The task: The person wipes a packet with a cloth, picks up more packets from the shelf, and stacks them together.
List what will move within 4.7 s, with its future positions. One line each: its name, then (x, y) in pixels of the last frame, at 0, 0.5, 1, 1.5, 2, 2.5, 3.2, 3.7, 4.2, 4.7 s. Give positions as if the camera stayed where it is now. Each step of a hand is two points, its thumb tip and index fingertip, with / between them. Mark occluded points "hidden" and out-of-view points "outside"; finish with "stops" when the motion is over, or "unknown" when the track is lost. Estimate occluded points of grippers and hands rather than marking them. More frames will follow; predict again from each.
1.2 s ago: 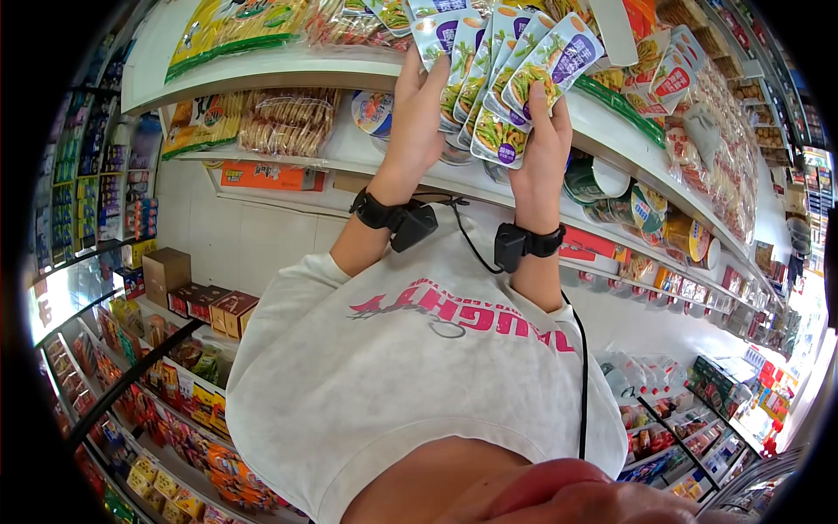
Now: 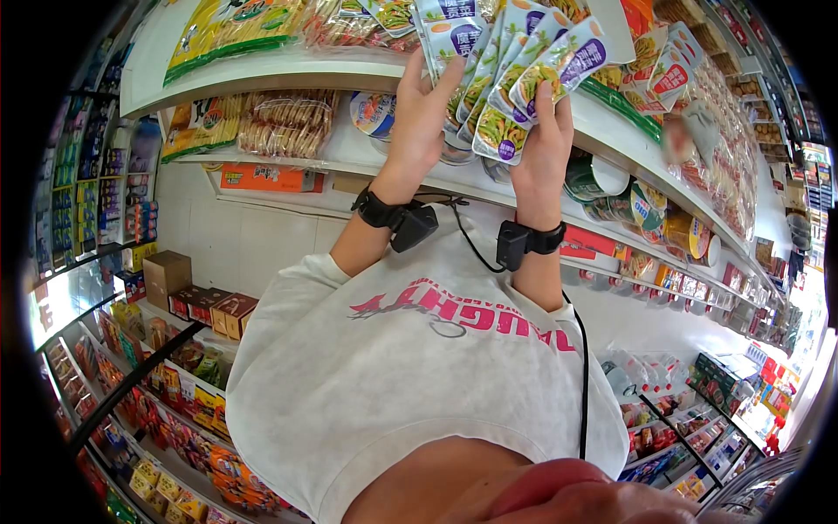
stack of purple-and-white snack packets: (508, 72) (508, 79) (531, 47) (585, 23) (580, 43) (570, 59) (555, 64) (561, 62) stops
left hand: (458, 60)/(453, 43) (436, 58)/(437, 36) (510, 81)/(500, 56) (553, 48)/(545, 30) (582, 83)/(571, 32) (575, 107)/(551, 18) (541, 50)/(533, 31) (566, 100)/(546, 22) (563, 96)/(545, 25) (570, 102)/(564, 44)
right hand: (551, 88)/(542, 69) (588, 96)/(578, 76) (523, 85)/(585, 57) (567, 59)/(588, 42) (555, 82)/(591, 58) (539, 91)/(616, 47) (551, 85)/(581, 52) (535, 91)/(630, 48) (540, 85)/(582, 47) (611, 88)/(593, 60)

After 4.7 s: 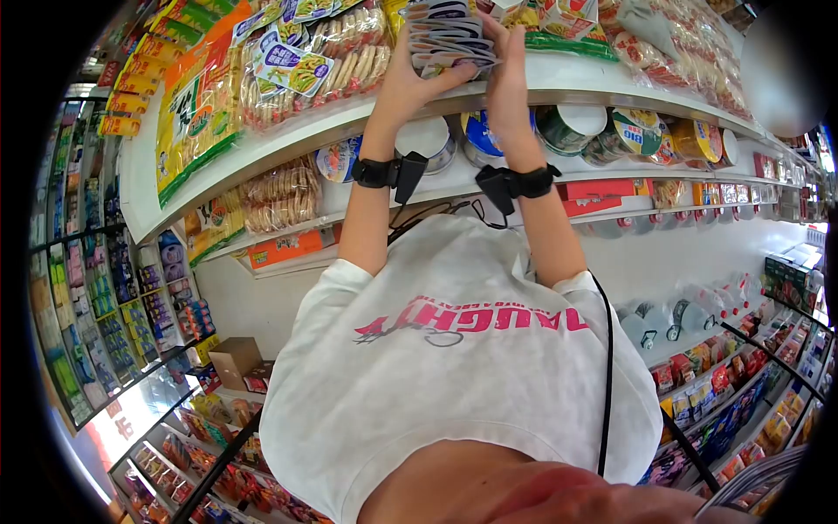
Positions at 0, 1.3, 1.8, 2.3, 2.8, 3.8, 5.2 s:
left hand: (472, 72)/(440, 21) (475, 83)/(442, 23) (467, 87)/(439, 26) (470, 84)/(439, 23) (478, 94)/(447, 20) (474, 84)/(439, 20) (475, 77)/(437, 25)
right hand: (506, 34)/(482, 17) (514, 23)/(469, 6) (518, 30)/(474, 6) (519, 34)/outside (463, 43)/(485, 6) (467, 42)/(484, 2) (466, 43)/(481, 23)

